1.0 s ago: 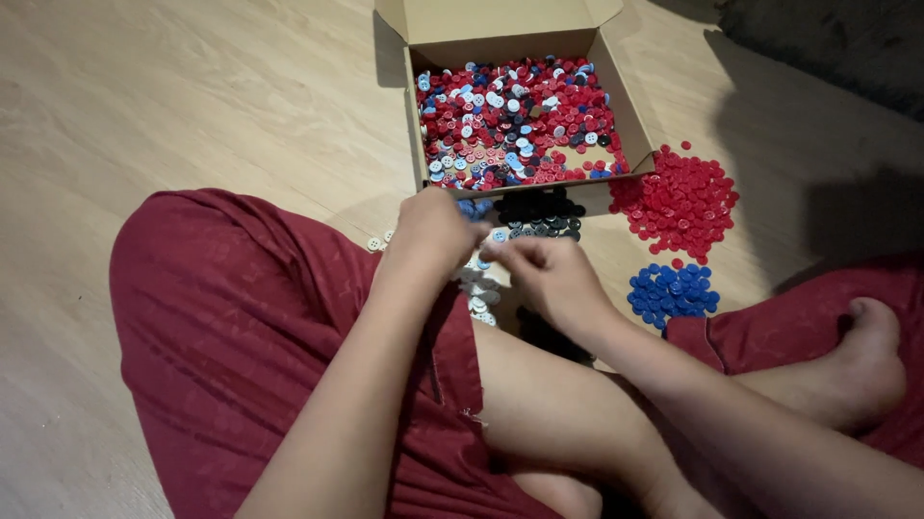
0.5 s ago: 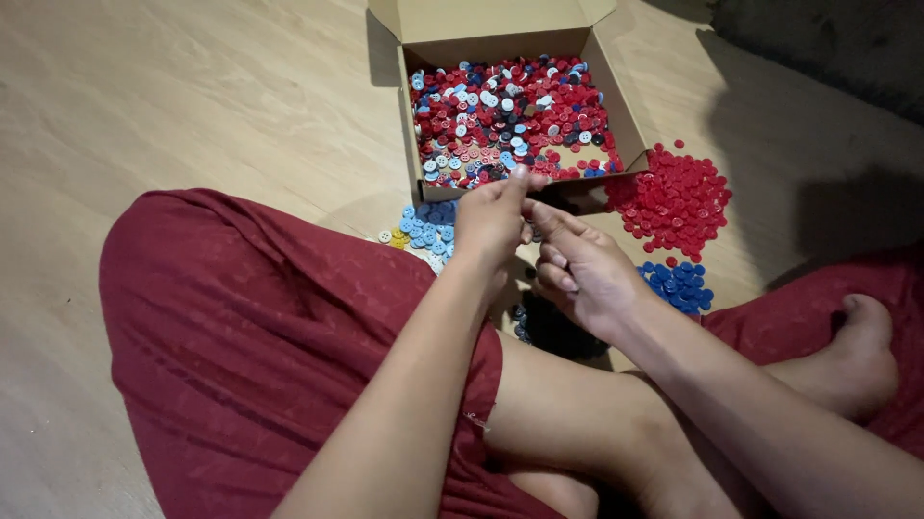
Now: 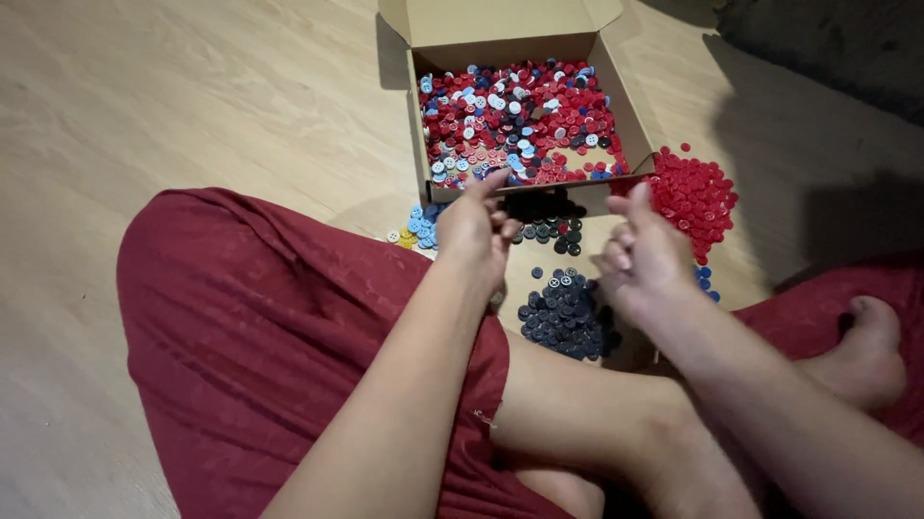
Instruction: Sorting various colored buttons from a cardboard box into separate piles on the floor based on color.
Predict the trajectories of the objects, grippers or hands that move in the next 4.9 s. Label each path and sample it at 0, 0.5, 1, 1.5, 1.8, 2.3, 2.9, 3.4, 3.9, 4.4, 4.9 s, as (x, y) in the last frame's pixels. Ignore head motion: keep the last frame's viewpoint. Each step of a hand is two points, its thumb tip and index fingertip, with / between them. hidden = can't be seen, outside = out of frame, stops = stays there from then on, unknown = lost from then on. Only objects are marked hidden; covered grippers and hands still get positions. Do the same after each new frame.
handful of red, dark and white buttons: hidden hidden hidden hidden (696, 215) (696, 186) (697, 187) (701, 199) (662, 242) (612, 296) (612, 290)
left hand: (478, 176)/(511, 175) (450, 201)/(484, 188) (458, 205)/(495, 193) (466, 211)/(495, 191) (467, 212)/(495, 191) (495, 204)/(527, 187) (506, 213)/(534, 194) (503, 212)/(534, 194) (502, 213)/(531, 195) (502, 208)/(529, 200) (500, 206)/(528, 200)
right hand: (648, 182)/(612, 203) (570, 231)/(574, 221) (570, 225)/(568, 221) (682, 195)/(678, 195) (702, 178)/(697, 184) (728, 175)/(698, 147) (712, 168)/(691, 149) (719, 164)/(709, 148) (662, 184)/(663, 184) (561, 277)/(576, 290) (567, 272)/(565, 281)

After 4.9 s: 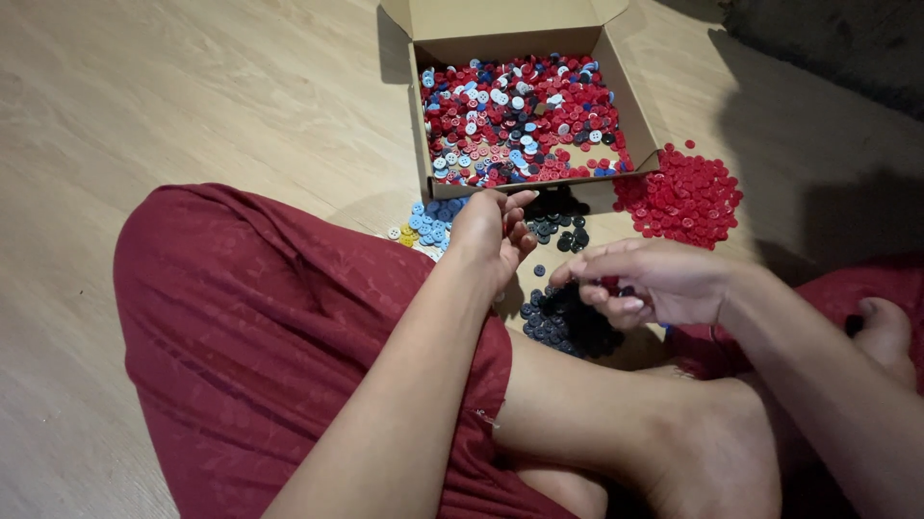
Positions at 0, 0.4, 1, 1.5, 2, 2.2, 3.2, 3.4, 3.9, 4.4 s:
handful of red, dark and white buttons: (616, 288) (648, 245) (696, 179) (692, 169) (696, 189) (700, 181) (700, 222) (699, 216) (697, 198) (700, 193)
left hand: (503, 202)/(531, 196) (502, 204)/(529, 197) (501, 211)/(529, 192) (501, 213)/(529, 194) (501, 212)/(529, 193) (502, 211)/(530, 192) (499, 213)/(528, 195) (498, 212)/(528, 195) (520, 203)/(553, 188) (532, 214)/(566, 201)
right hand: (571, 270)/(569, 279) (621, 223)/(593, 208) (707, 189)/(687, 131) (700, 164)/(692, 129) (692, 167)/(694, 135) (695, 170)/(699, 131) (699, 178)/(680, 186) (701, 176)/(682, 182) (698, 168)/(676, 166) (708, 166)/(692, 152)

